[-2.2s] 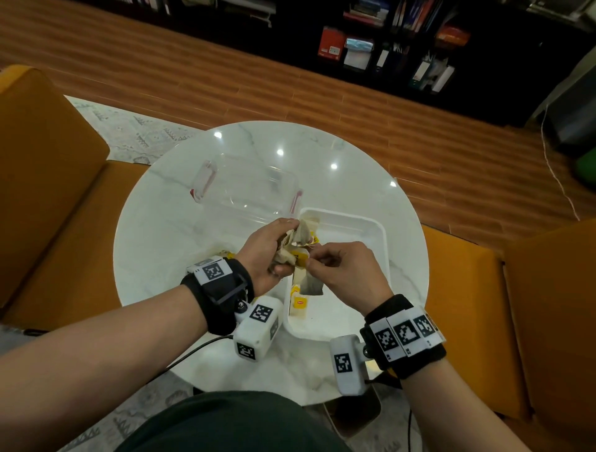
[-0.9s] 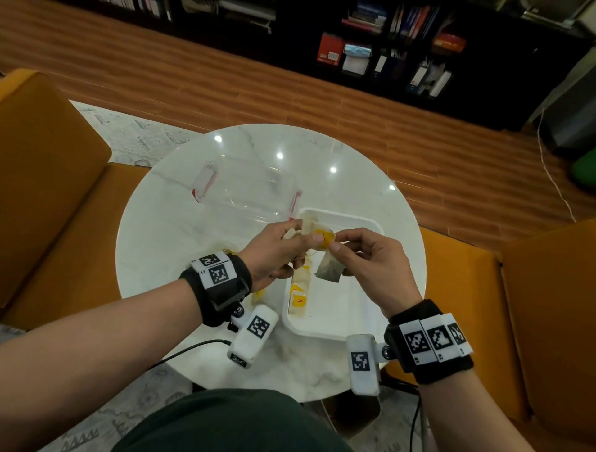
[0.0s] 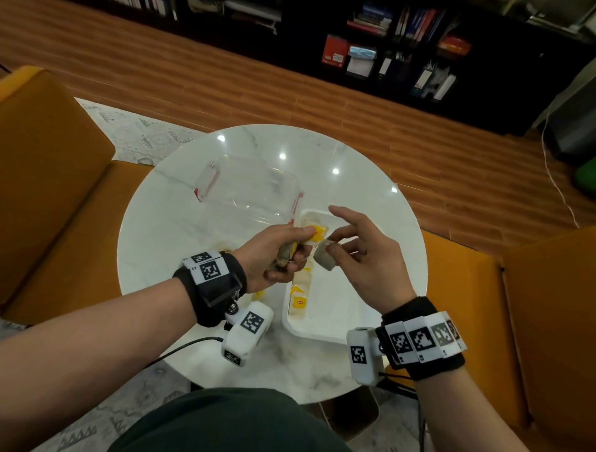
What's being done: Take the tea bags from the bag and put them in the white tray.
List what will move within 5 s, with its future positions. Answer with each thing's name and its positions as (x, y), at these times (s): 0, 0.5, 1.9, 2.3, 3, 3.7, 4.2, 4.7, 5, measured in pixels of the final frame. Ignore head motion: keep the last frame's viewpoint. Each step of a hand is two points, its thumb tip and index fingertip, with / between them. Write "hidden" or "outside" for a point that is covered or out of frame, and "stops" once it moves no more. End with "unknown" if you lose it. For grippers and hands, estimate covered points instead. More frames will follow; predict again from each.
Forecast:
small bunch of tea bags: (286, 253) (290, 257) (255, 247) (271, 246) (300, 247) (311, 258) (296, 276) (301, 272) (308, 273)
tea bag with yellow tag: (325, 255) (322, 261) (298, 302) (298, 308) stops
tea bag with yellow tag: hidden hidden hidden (291, 244) (340, 252) (337, 258) (341, 273) (357, 264) (360, 257)
left hand: (316, 230)/(307, 246) (316, 243)/(318, 245) (276, 253)/(268, 252) (291, 264)/(284, 252) (322, 256)/(319, 247) (331, 269)/(328, 256) (310, 254)/(313, 256) (305, 245)/(323, 256) (319, 240)/(331, 257)
right hand: (329, 246)/(331, 212) (330, 250)/(327, 235) (305, 308)/(304, 303) (313, 255)/(308, 246) (344, 255)/(344, 259) (346, 268)/(339, 226) (347, 263)/(340, 261) (360, 253)/(359, 251) (368, 246)/(364, 243)

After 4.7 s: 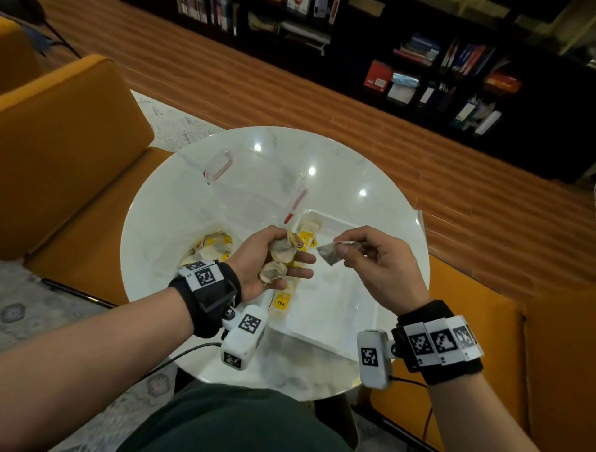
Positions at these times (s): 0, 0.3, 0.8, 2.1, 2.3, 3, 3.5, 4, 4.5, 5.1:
small bunch of tea bags: (279, 258) (287, 261) (297, 255) (272, 252) (256, 246) (229, 244) (240, 241) (259, 253) (269, 262) (289, 256)
tea bag with yellow tag: (329, 253) (332, 246) (337, 239) (286, 278) (288, 279) (281, 313) stops
tea bag with yellow tag: hidden hidden hidden hidden hidden hidden hidden (268, 260) (284, 258) (320, 254)
left hand: (288, 233)/(304, 245) (303, 229)/(313, 249) (319, 268)/(326, 255) (298, 260)/(298, 256) (283, 252)/(283, 251) (237, 238)/(249, 233) (253, 244)/(253, 240) (273, 247)/(275, 248) (289, 247)/(297, 252) (311, 258)/(313, 256)
right hand: (340, 247)/(336, 243) (346, 240)/(343, 235) (352, 231)/(347, 226) (292, 269)/(286, 267) (296, 270)/(291, 268) (286, 309)/(285, 303) (282, 275)/(286, 272) (280, 272)/(268, 248) (297, 259)/(296, 254) (328, 253)/(327, 249)

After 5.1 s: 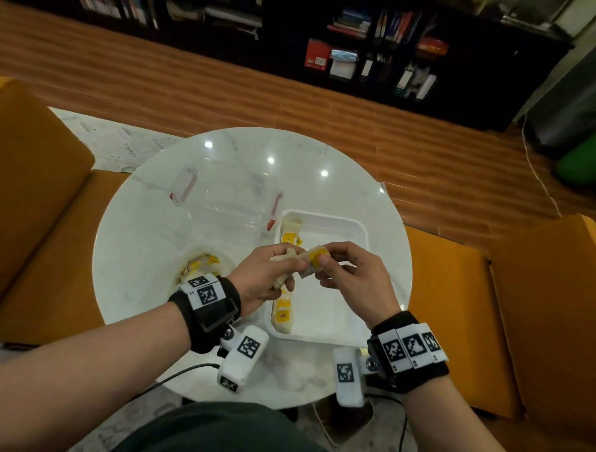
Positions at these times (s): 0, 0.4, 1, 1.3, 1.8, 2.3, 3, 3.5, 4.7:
small bunch of tea bags: (284, 267) (256, 258) (239, 251) (228, 249) (227, 248) (251, 249) (274, 265) hidden (245, 246)
tea bag with yellow tag: (315, 259) (317, 257) (313, 233) (304, 232) (305, 225) stops
tea bag with yellow tag: hidden hidden hidden hidden hidden (270, 246) (313, 233) (320, 245) (305, 235)
left hand: (306, 265)/(308, 262) (257, 259)/(266, 248) (247, 248)/(248, 243) (236, 248)/(236, 243) (237, 244)/(237, 242) (270, 246)/(262, 247) (282, 256)/(299, 253) (313, 246)/(320, 250) (254, 244)/(244, 241)
right hand: (323, 257)/(321, 253) (323, 254)/(322, 252) (316, 229)/(314, 232) (316, 230)/(313, 227) (315, 223)/(318, 223) (272, 252)/(276, 248) (318, 241)/(322, 236) (342, 235)/(339, 228) (309, 236)/(316, 234)

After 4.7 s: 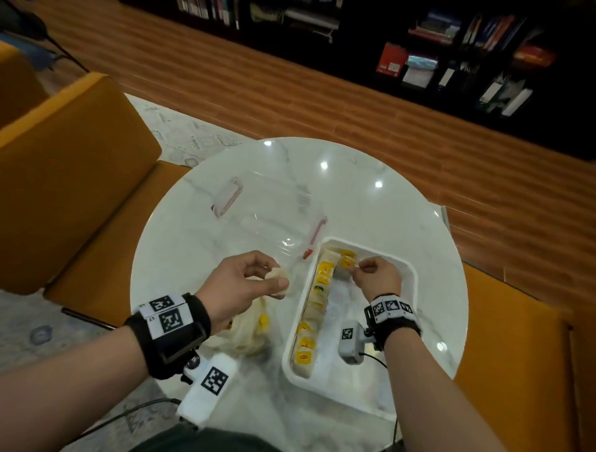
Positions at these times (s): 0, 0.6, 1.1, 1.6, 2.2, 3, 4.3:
small bunch of tea bags: (276, 280) hidden hidden hidden (318, 313) hidden hidden
tea bag with yellow tag: hidden (327, 288) (360, 304) (360, 295) (369, 290) (341, 274) hidden
tea bag with yellow tag: hidden hidden hidden hidden hidden (285, 295) (348, 296)
left hand: (285, 280)/(275, 273) (327, 280)/(324, 282) (350, 287)/(343, 286) (363, 299)/(363, 316) (330, 304)/(343, 294) (283, 307)/(296, 288) (354, 309)/(367, 287)
right hand: (350, 268)/(358, 268) (323, 303)/(329, 275) (354, 313)/(362, 301) (358, 323)/(366, 316) (383, 299)/(382, 294) (344, 274)/(348, 276) (364, 296)/(365, 272)

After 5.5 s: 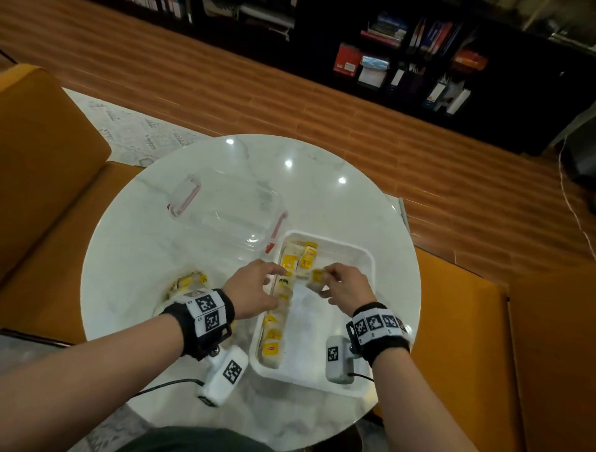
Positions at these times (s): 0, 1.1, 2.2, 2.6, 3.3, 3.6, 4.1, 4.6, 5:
tea bag with yellow tag: (317, 280) (305, 272) stops
large bunch of tea bags: hidden hidden hidden hidden (183, 297) (188, 286) (175, 261) (161, 280) (145, 293)
clear plastic bag of tea bags: (186, 290) (186, 290) (161, 316) (164, 321) (198, 321) (197, 322) (192, 318) (204, 328) (204, 328)
left hand: (279, 303)/(287, 272) (237, 288)/(243, 280) (161, 303)/(173, 275) (157, 315)/(167, 284) (169, 311)/(167, 305) (165, 289)/(168, 289) (163, 260)/(162, 264) (159, 238)/(184, 266) (167, 262)/(170, 265)
right hand: (325, 274)/(318, 276) (296, 279)/(297, 277) (185, 304)/(176, 292) (184, 291)/(182, 292) (195, 292)/(194, 285) (207, 284)/(200, 277) (189, 256)/(176, 250) (167, 273)/(161, 259) (159, 278)/(153, 265)

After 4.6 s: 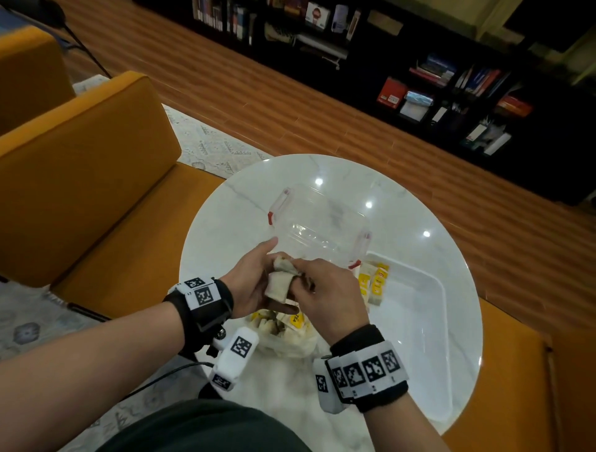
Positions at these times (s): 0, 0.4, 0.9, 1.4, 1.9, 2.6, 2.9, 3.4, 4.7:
large bunch of tea bags: (282, 281) (264, 291) (273, 291) (306, 310) (352, 323) (400, 347) (393, 343) (390, 327) (420, 346)
tea bag with yellow tag: hidden hidden hidden (335, 288) (393, 307) (443, 314) (460, 310) (494, 321) (477, 305)
left hand: (281, 243)/(301, 271) (285, 265)/(285, 269) (294, 271)/(297, 274) (326, 289)/(331, 290) (370, 301)/(383, 302) (441, 345)/(417, 327) (411, 331)/(412, 322) (402, 305)/(404, 306) (450, 341)/(447, 340)
right hand: (294, 276)/(284, 263) (288, 280)/(282, 267) (299, 273)/(300, 267) (342, 288)/(344, 275) (396, 308)/(401, 311) (443, 316)/(440, 310) (462, 311)/(459, 306) (502, 323)/(491, 314) (483, 306)/(484, 307)

